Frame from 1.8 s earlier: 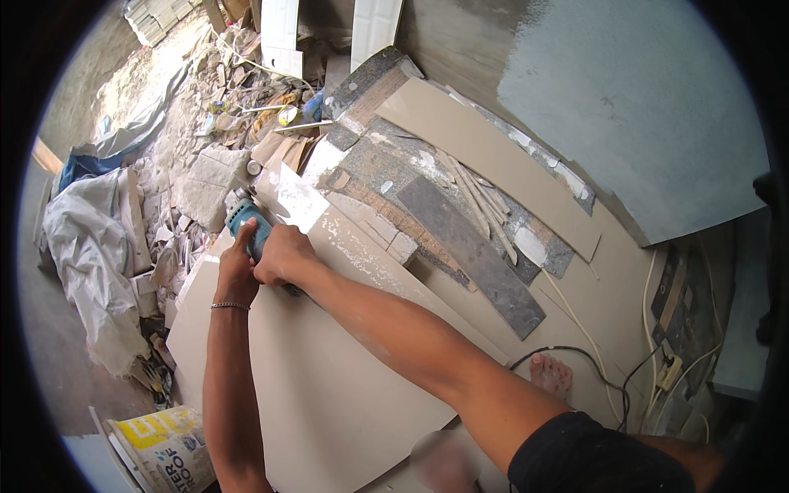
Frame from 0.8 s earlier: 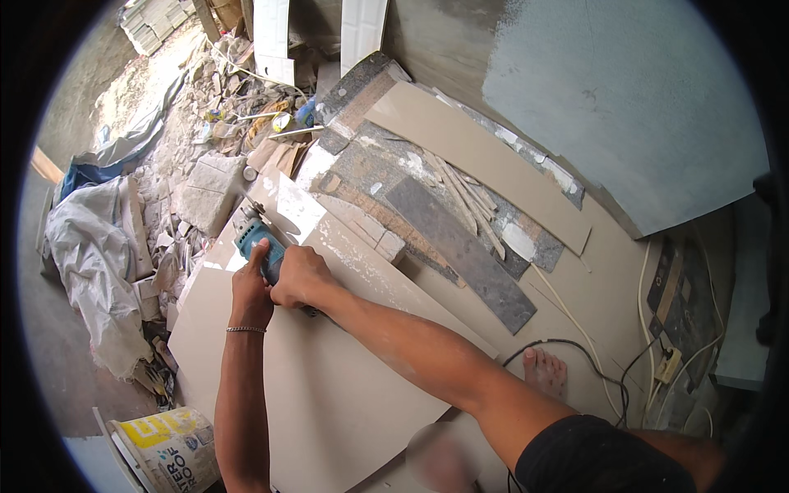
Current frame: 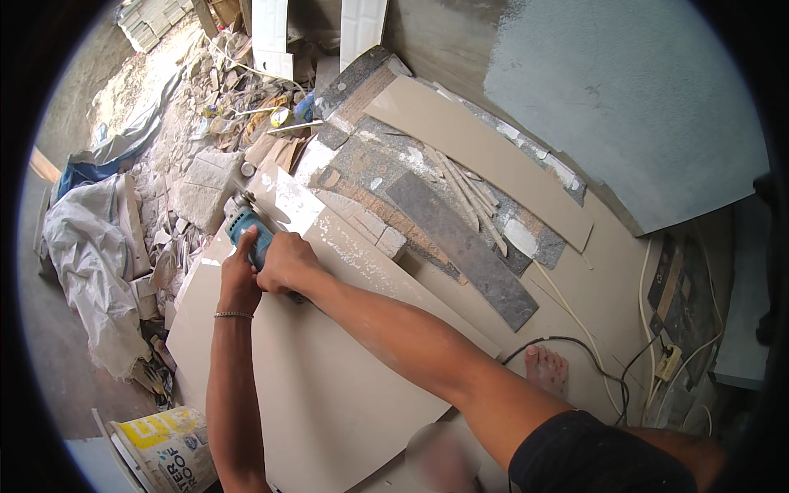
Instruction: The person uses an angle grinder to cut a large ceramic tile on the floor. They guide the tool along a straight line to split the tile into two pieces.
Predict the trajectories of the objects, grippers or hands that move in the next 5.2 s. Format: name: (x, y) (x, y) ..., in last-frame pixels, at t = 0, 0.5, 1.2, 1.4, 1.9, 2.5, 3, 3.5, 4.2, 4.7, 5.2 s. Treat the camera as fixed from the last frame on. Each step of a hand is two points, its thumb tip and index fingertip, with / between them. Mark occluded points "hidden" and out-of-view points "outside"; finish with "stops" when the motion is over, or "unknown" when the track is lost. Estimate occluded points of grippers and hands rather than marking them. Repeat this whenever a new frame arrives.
blue angle grinder: (256, 235) (253, 233) (261, 241) (266, 246) (276, 255) (271, 249) (264, 243) (263, 242) (280, 260) (285, 266) (276, 257)
left hand: (250, 228)/(261, 242) (248, 225)/(257, 235) (255, 232)/(263, 247) (262, 238)/(268, 253) (271, 248)/(278, 265) (265, 242)/(269, 260) (260, 236)/(265, 252) (258, 234)/(267, 249) (276, 255)/(284, 269) (281, 260)/(289, 274) (274, 252)/(280, 268)
right hand: (259, 279)/(283, 259) (256, 276)/(278, 254) (264, 287)/(288, 265) (271, 293)/(295, 270) (286, 306)/(304, 282) (275, 296)/(298, 275) (268, 291)/(292, 267) (266, 288)/(291, 267) (292, 314)/(311, 289) (297, 317)/(315, 295) (288, 308)/(307, 287)

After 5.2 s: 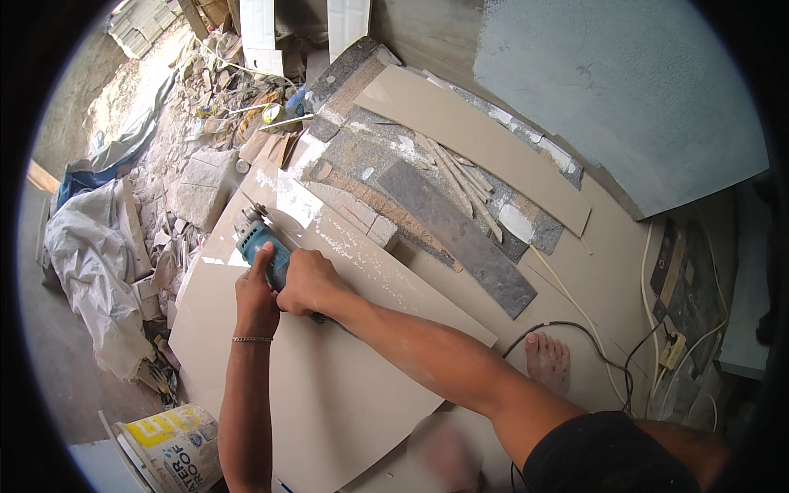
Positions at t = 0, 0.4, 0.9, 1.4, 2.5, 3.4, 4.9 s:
blue angle grinder: (271, 251) (270, 249) (269, 248) (279, 258) (283, 263) (281, 260) (289, 268)
left hand: (268, 246)/(276, 262) (266, 242)/(273, 260) (264, 239)/(272, 256) (275, 253)/(283, 268) (280, 258)/(288, 272) (275, 251)/(284, 269) (285, 262)/(293, 275)
right hand: (284, 301)/(303, 280) (281, 298)/(300, 278) (275, 295)/(298, 273) (291, 311)/(311, 284) (301, 316)/(315, 290) (295, 312)/(312, 287) (307, 321)/(321, 296)

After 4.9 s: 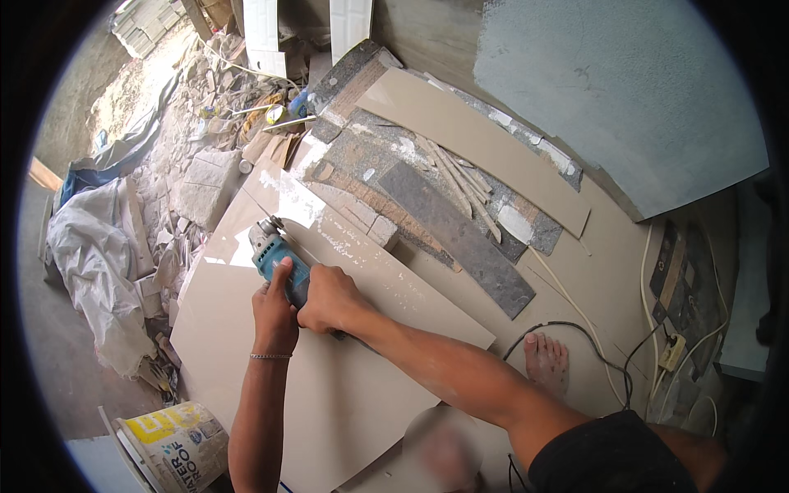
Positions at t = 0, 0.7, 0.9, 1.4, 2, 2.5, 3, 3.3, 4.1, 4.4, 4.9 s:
blue angle grinder: (290, 266) (308, 284) (315, 288) (303, 279) (298, 273) (311, 287) (315, 288) (308, 283) (319, 293) (331, 304) (322, 295)
left hand: (286, 261)/(294, 274) (304, 278)/(312, 291) (309, 280)/(318, 297) (298, 271)/(305, 288) (293, 264)/(300, 286) (308, 281)/(315, 295) (310, 282)/(318, 300) (303, 278)/(311, 290) (314, 286)/(323, 300) (326, 298)/(333, 309) (318, 289)/(325, 304)
right hand: (307, 319)/(322, 295) (329, 338)/(341, 305) (335, 342)/(349, 310) (321, 332)/(336, 303) (316, 327)/(330, 301) (330, 340)/(344, 308) (336, 343)/(350, 313) (328, 336)/(341, 308) (341, 347)/(353, 315) (350, 355)/(364, 321) (344, 349)/(357, 317)

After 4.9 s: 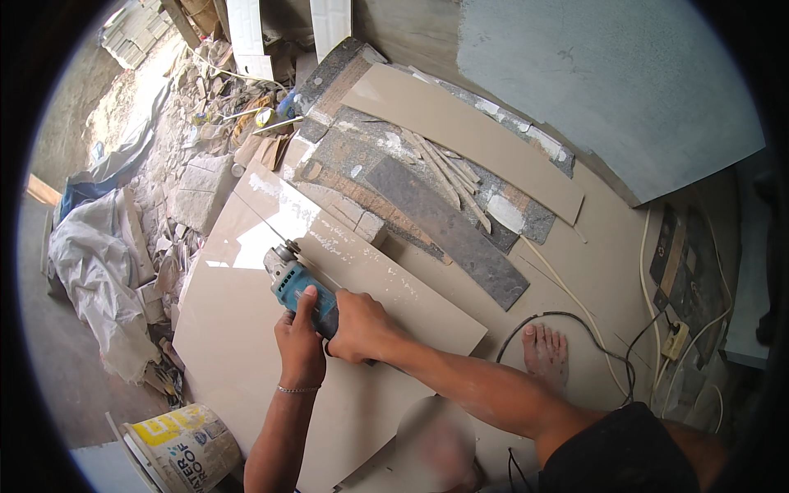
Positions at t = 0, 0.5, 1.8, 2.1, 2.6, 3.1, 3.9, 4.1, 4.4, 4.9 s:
blue angle grinder: (313, 293) (310, 290) (324, 304) (323, 302) (337, 314) (341, 319) (335, 315) (341, 320) (349, 326) (350, 327)
left hand: (308, 287)/(317, 302) (305, 287)/(314, 300) (320, 299)/(328, 309) (319, 299)/(326, 310) (332, 309)/(338, 318) (336, 314)/(343, 323) (331, 310)/(339, 322) (337, 314)/(343, 326) (347, 323)/(352, 330) (347, 325)/(354, 332)
right hand: (337, 345)/(349, 313) (332, 344)/(345, 312) (346, 354)/(358, 320) (345, 354)/(357, 320) (362, 367)/(371, 332) (369, 368)/(376, 337) (358, 364)/(368, 330) (366, 371)/(375, 338) (378, 374)/(384, 343) (377, 375)/(384, 343)

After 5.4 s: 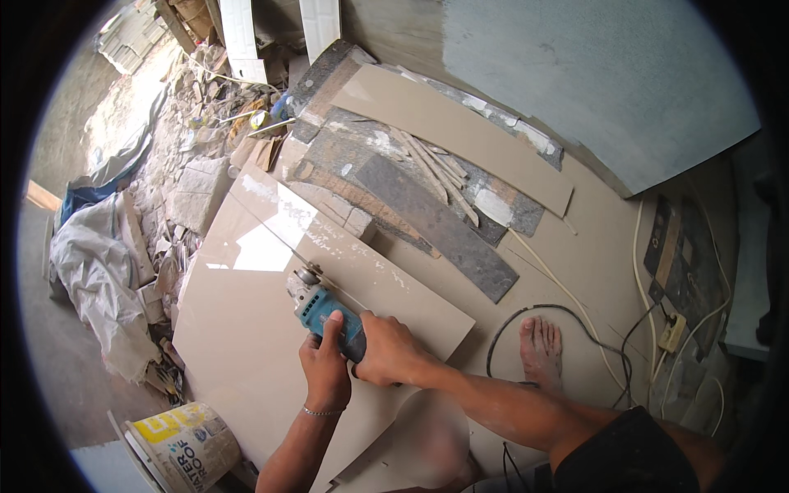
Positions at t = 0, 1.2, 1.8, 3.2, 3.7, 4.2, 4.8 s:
blue angle grinder: (338, 318) (353, 330) (349, 326) (353, 341) (353, 333) stops
left hand: (335, 314)/(342, 325) (349, 326)/(356, 334) (345, 323)/(353, 331) (357, 344)/(360, 342) (359, 334)/(361, 335) stops
right hand: (363, 366)/(371, 333) (378, 377)/(386, 342) (375, 373)/(384, 341) (375, 384)/(385, 346) (372, 374)/(383, 336) (369, 372)/(382, 336) (365, 372)/(381, 338)

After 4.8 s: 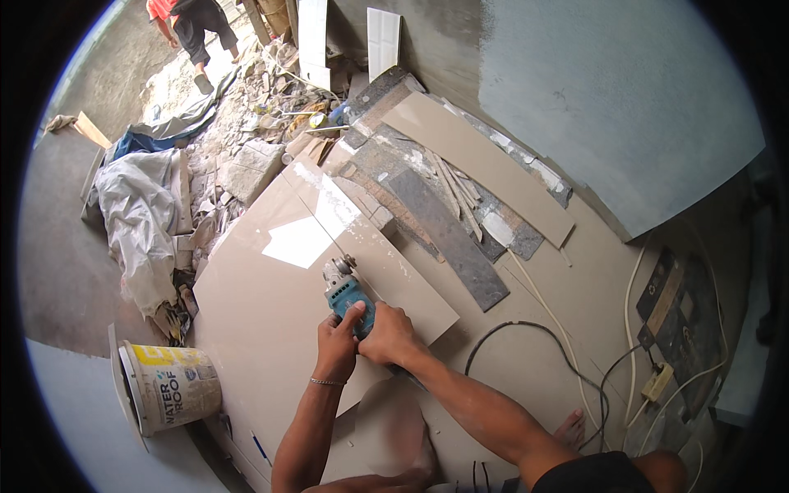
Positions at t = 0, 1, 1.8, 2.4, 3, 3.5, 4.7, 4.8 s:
blue angle grinder: (355, 304) (354, 305) (358, 312) (356, 307) (356, 307) (365, 319) stops
left hand: (358, 303)/(362, 308) (356, 303)/(357, 310) (361, 308)/(359, 320) (356, 303)/(354, 315) (356, 302)/(355, 314) (369, 318)/(368, 327) stops
right hand: (357, 344)/(379, 320) (354, 344)/(378, 323) (359, 349)/(382, 335) (355, 346)/(378, 328) (355, 345)/(377, 328) (366, 357)/(389, 339) stops

